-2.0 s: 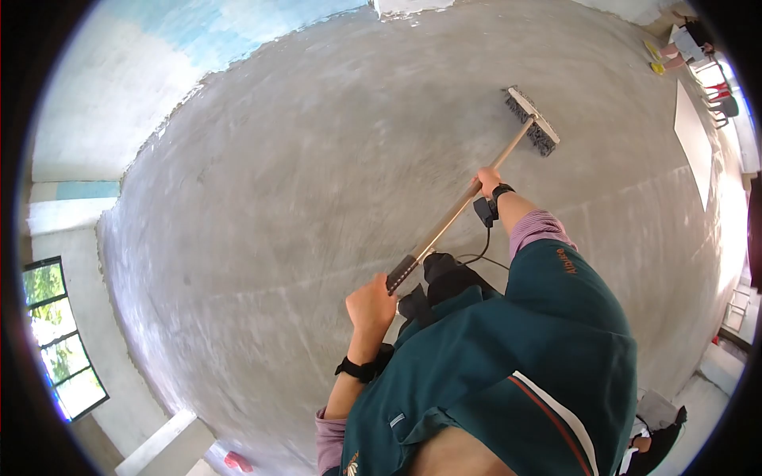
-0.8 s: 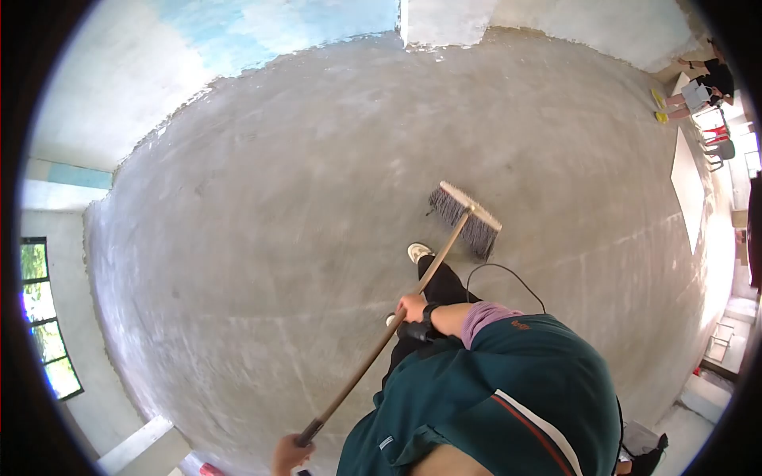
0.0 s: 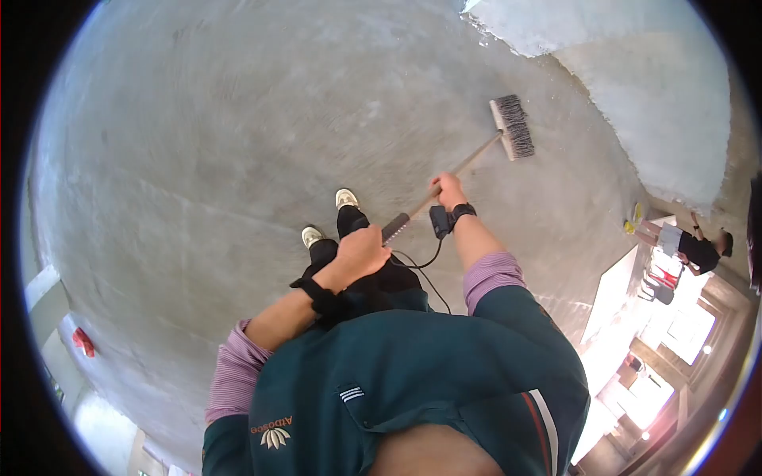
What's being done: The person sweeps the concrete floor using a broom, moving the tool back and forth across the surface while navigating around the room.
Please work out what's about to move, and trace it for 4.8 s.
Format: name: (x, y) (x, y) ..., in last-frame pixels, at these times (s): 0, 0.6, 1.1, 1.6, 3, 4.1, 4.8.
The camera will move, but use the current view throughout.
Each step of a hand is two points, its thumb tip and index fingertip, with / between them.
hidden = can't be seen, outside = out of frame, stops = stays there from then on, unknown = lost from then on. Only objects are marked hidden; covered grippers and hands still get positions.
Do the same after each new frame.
wooden-handled broom with gray mop strands: (457, 171) (289, 263) (325, 214) (452, 107) (305, 184) (245, 195) (253, 144)
left hand: (385, 248)/(371, 241) (199, 390)/(188, 380) (225, 339)/(217, 331) (370, 161)/(359, 158) (218, 333)/(212, 328) (185, 353)/(173, 345) (185, 288)/(179, 282)
right hand: (438, 176)/(435, 178) (311, 224)/(310, 228) (338, 200)/(339, 197) (465, 99)/(464, 100) (332, 160)/(330, 161) (280, 151)/(286, 157) (294, 129)/(290, 128)

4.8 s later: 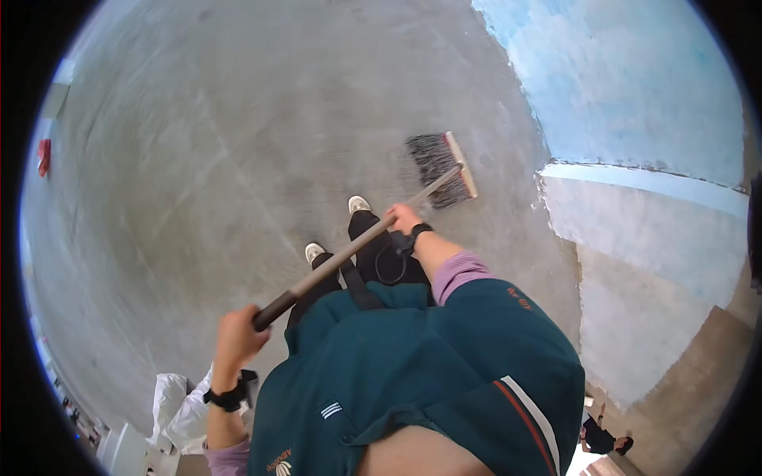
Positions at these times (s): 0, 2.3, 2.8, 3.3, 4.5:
wooden-handled broom with gray mop strands: (371, 233) (436, 108) (374, 105) (236, 210) (377, 26)
left hand: (264, 329)/(257, 318) (330, 181)/(324, 174) (305, 171)/(298, 166) (137, 351)/(129, 338) (328, 80)/(318, 82)
right hand: (388, 221)/(386, 218) (449, 104)/(449, 106) (351, 120)/(349, 126) (272, 186)/(273, 189) (367, 42)/(366, 48)

